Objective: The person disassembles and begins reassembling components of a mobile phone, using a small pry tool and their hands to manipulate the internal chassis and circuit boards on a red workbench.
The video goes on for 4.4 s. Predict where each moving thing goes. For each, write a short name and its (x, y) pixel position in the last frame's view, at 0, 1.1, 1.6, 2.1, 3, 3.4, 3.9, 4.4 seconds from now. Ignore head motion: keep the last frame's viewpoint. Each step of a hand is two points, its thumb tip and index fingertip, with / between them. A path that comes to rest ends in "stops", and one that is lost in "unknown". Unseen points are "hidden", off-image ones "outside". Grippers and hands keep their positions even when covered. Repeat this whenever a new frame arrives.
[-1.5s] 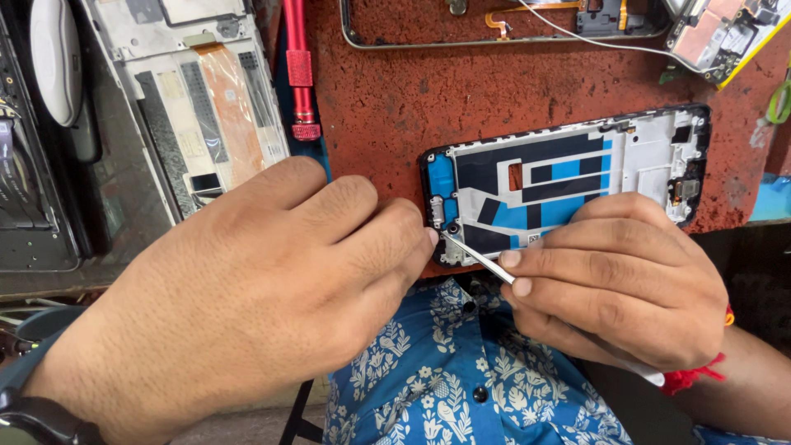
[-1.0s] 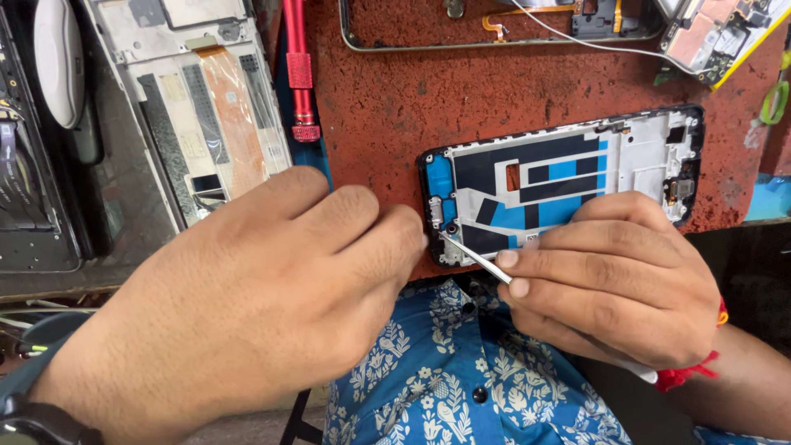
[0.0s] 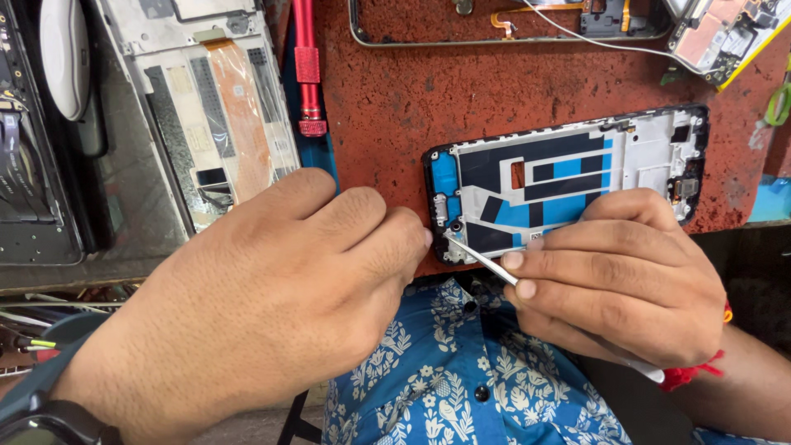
metal tweezers (pry tool): (522, 284) (517, 282) (517, 279) (512, 278) (719, 341) (777, 359) (663, 361) (692, 334)
silver phone chassis with copper flex cable: (210, 99) (210, 99) (210, 99) (210, 99) (210, 99) (178, 104) (488, 279) (501, 284)
left hand: (378, 285)/(360, 267) (374, 282)/(354, 274) (365, 292)/(350, 284) (370, 292)/(352, 286) (327, 151)/outside (290, 178)/outside (477, 328)/(433, 244) (489, 342)/(446, 249)
right hand: (505, 308)/(521, 287) (503, 296)/(517, 278) (504, 301)/(518, 283) (502, 299)/(513, 282) (710, 336)/(738, 302) (769, 354)/(789, 318) (602, 322)/(681, 344) (637, 300)/(715, 315)

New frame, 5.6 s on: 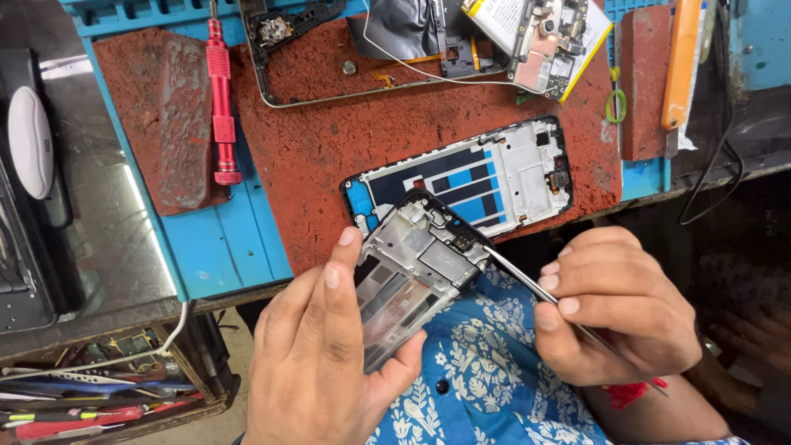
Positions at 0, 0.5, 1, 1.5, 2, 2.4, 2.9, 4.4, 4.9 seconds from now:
metal tweezers (pry tool): (571, 318) (615, 306) (685, 320) (787, 340) outside (698, 55) (627, 47) (633, 65) (579, 182)
silver phone chassis with copper flex cable: (398, 284) (378, 268) (218, 209) (135, 151) (165, 133) (157, 129) (166, 123) stops
phone motherboard: (549, 44) (549, 44) (549, 44) (549, 44) (549, 44) (549, 44) (547, 41) (560, 36) (514, 179)
left hand: (415, 338)/(332, 260) (391, 318)/(304, 243) (263, 257)/(100, 188) (213, 196)/(82, 120) (231, 186)/(34, 64) (227, 185)/(31, 71) (225, 203)/(45, 94) (459, 260)/(456, 177) (483, 253)/(485, 157)
right hand: (537, 293)/(576, 298) (586, 280)/(619, 282) (635, 392)/(656, 376) (726, 426)/(729, 395) (789, 279)/(774, 254) (617, 86)/outside (553, 104)/outside (556, 100)/outside (531, 230)/(531, 108)

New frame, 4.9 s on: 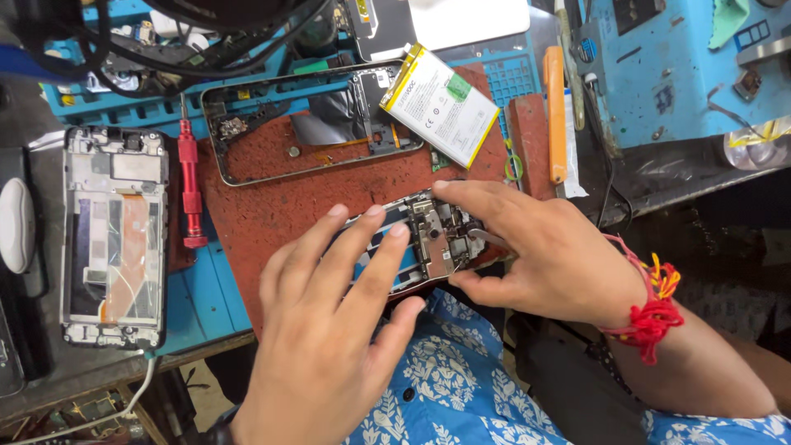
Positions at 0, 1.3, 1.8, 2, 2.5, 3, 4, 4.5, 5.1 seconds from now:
metal tweezers (pry tool): (489, 237) hidden (527, 222) (526, 224) (545, 244) (562, 263) (546, 198) (559, 193) (537, 211)
phone motherboard: (442, 235) (483, 225) (512, 227) (509, 231) (473, 211) (490, 200) (478, 211) (483, 212) (478, 221)
small black camera module: hidden hidden hidden hidden hidden hidden (483, 215) (502, 187) (500, 174)
left hand: (414, 306)/(399, 228) (420, 301)/(428, 248) unknown
right hand: (459, 280)/(442, 181) (489, 276)/(493, 182) (507, 274)/(517, 192) (504, 273)/(512, 191) (579, 237)/(561, 198) (504, 265)/(516, 232) (495, 201)/(503, 180) (503, 188)/(513, 168) (493, 213)/(499, 202)

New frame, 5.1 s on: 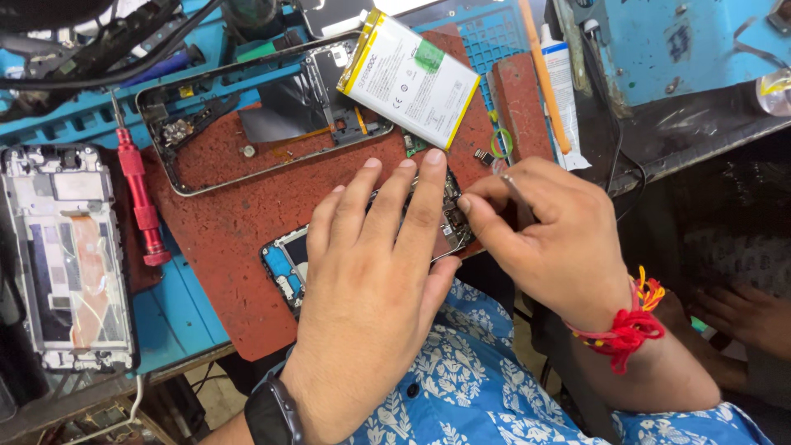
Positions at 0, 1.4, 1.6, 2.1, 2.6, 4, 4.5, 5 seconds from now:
metal tweezers (pry tool): (518, 199) (525, 199) (537, 200) (532, 246) (524, 249) (519, 253) (526, 163) (520, 160)
phone motherboard: (449, 220) (449, 214) (445, 207) (443, 198) (438, 196) stops
left hand: (452, 268)/(432, 156) (454, 263)/(436, 161) (452, 262)/(442, 195) (453, 253)/(444, 202) (452, 253)/(442, 201) (447, 251)/(434, 203) (441, 254)/(432, 205) (436, 255)/(430, 207)
right hand: (471, 204)/(477, 192) (474, 209)/(481, 188) (484, 208)/(486, 191) (484, 242)/(485, 214) (479, 241)/(480, 214) (480, 242)/(477, 220) (482, 160)/(487, 135) (486, 150)/(485, 138)

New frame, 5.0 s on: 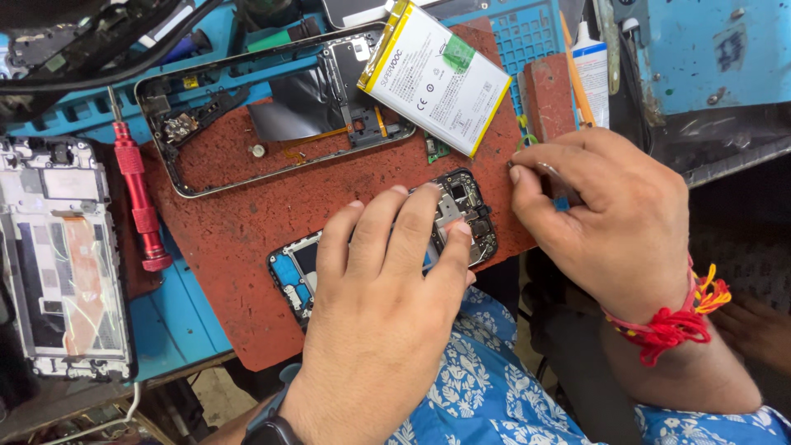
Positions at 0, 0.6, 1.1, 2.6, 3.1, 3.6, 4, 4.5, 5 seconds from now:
metal tweezers (pry tool): (559, 182) (555, 190) (557, 183) (507, 173) (517, 192) (527, 170) (536, 153) (546, 131) (546, 131)
phone motherboard: (461, 219) (460, 220) (459, 223) (454, 228) (451, 228) (453, 228) (451, 235) stops
small black camera module: (512, 166) (510, 173) (509, 179) (462, 189) (458, 193) (455, 199) (453, 212) stops
left hand: (461, 281)/(457, 227) (462, 283)/(459, 228) (459, 286)/(456, 230) (442, 290)/(450, 232) (437, 287)/(445, 227) (441, 291)/(444, 230) (440, 292)/(447, 233) (430, 299)/(440, 239) (451, 300)/(445, 240)
right hand: (521, 168)/(521, 155) (518, 186)/(516, 166) (519, 183)/(510, 159) (478, 192)/(486, 182) (480, 195)/(466, 177) (478, 215)/(467, 187) (518, 154)/(526, 123) (695, 207)/(719, 188) (668, 321)/(677, 306)

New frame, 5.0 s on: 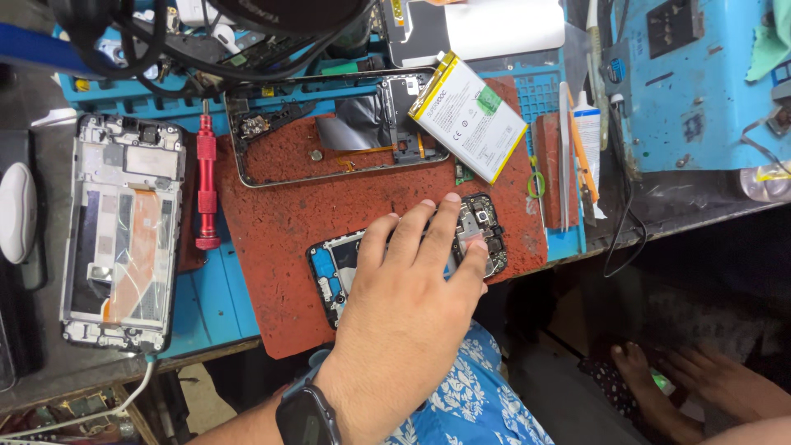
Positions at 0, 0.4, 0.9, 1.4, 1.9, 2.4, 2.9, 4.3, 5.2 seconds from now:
smartwatch with purple strap: hidden hidden hidden hidden hidden (572, 227) (594, 228) (587, 246) (591, 247)
right hand: (649, 361)/(657, 347) (650, 361)/(659, 343) (638, 361)/(648, 338) (639, 353)/(654, 325) (720, 281)/(748, 211) (619, 270)/(565, 121) (634, 214)/(591, 150) (553, 262)/(579, 213) (624, 268)/(576, 199)

